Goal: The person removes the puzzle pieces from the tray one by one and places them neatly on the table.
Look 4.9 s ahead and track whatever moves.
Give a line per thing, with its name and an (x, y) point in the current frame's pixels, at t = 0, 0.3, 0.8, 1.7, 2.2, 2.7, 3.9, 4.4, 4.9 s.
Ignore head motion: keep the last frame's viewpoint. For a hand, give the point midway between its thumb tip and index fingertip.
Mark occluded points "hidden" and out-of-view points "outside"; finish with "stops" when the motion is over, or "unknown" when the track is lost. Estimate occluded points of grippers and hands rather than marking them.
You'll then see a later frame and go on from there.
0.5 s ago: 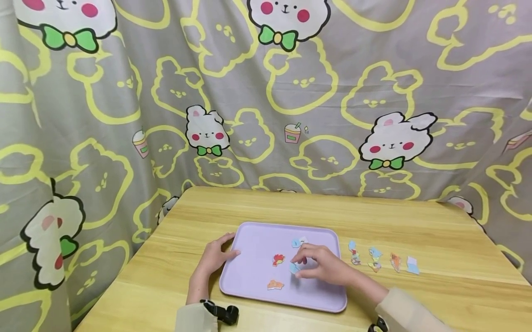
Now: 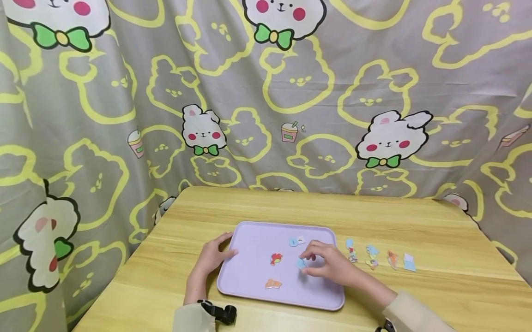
small light blue puzzle piece: (303, 264) (312, 265) (335, 270) (354, 279) stops
right hand: (302, 269) (312, 270) (336, 277) (354, 285) (354, 285) (354, 285) (313, 246) (303, 243) (301, 243)

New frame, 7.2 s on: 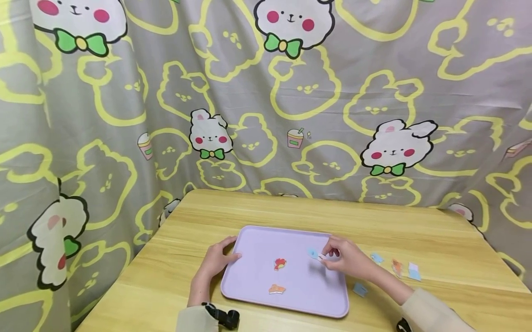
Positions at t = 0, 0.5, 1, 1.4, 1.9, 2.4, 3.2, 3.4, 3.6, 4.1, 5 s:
blue and white puzzle piece: (317, 255) (340, 262) (363, 271) (375, 278) (380, 285) stops
right hand: (324, 263) (347, 271) (372, 281) (384, 287) (390, 293) (390, 296) (386, 293) (380, 289) (363, 285) (318, 280) (274, 289)

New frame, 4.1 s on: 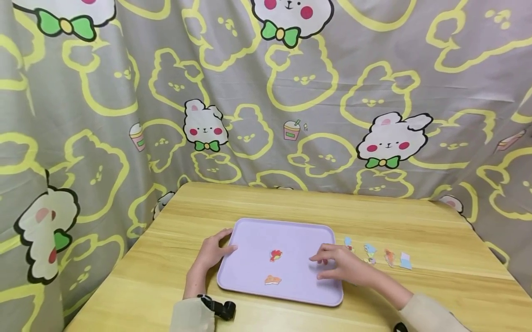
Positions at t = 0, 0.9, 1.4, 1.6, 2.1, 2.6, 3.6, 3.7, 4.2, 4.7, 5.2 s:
orange puzzle piece: (273, 279) (273, 279) (273, 280) (273, 282) (271, 283) (270, 268) (305, 263) (309, 263) (337, 266) (374, 269) (392, 275)
right hand: (314, 272) (271, 281) (271, 286) (272, 287) (271, 286) (269, 273) (305, 268) (311, 268) (339, 270) (378, 277) (396, 280)

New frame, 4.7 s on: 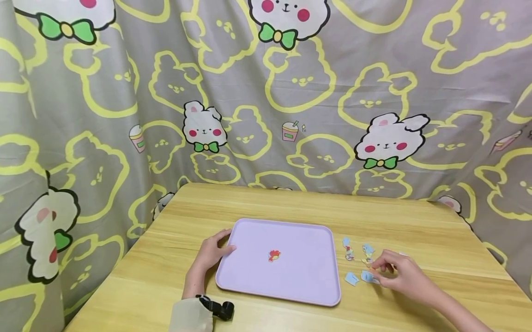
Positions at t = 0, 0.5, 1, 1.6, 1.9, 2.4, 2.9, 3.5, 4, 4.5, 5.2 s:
orange puzzle piece: (372, 269) (390, 275) (393, 279) (394, 280) stops
right hand: (375, 277) (393, 280) (394, 283) (394, 284) (386, 279) (349, 266) (306, 255) (275, 256) (272, 261) (275, 262) (268, 259)

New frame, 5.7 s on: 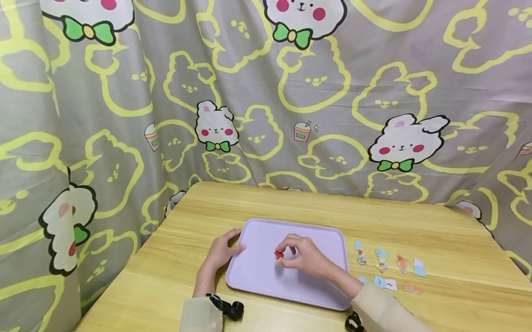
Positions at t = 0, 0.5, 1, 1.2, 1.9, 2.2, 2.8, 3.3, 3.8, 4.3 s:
red and yellow puzzle piece: (279, 255) (283, 253) (298, 254) (304, 253) (331, 258) (348, 261) (387, 272) (407, 276) (433, 284) (435, 288)
right hand: (277, 260) (279, 259) (295, 258) (301, 259) (329, 263) (346, 267) (384, 277) (407, 282) (433, 291) (435, 294)

